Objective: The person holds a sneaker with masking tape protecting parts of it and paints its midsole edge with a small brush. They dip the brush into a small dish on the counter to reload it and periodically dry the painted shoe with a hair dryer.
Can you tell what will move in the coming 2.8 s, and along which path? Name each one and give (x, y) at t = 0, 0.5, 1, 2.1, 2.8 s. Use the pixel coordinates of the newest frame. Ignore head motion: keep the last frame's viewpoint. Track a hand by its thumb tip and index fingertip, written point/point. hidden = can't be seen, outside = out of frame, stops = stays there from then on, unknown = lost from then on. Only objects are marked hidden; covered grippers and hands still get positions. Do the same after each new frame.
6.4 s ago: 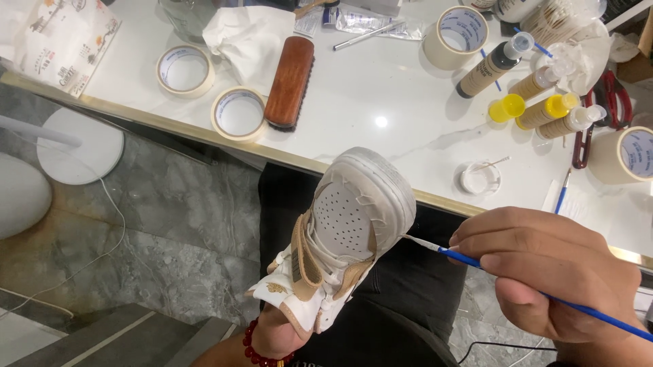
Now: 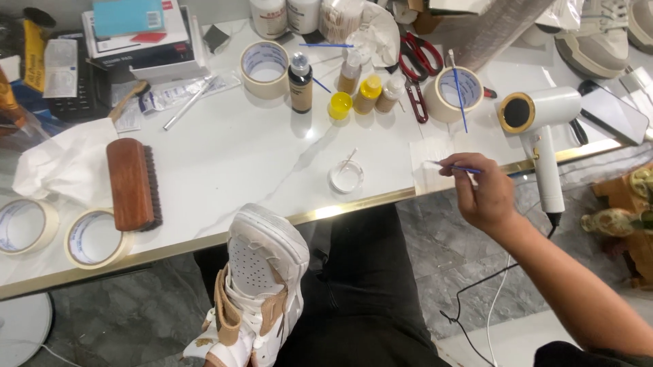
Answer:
white and tan sneaker: hidden hidden (264, 285) (264, 293) (272, 298)
small blue-handled paintbrush: (469, 169) (463, 155) (420, 162) (379, 156) (400, 266)
right hand: (455, 169)/(460, 163) (472, 150)/(474, 147) (420, 165)/(426, 154) (383, 155)/(387, 148) (450, 280)/(405, 267)

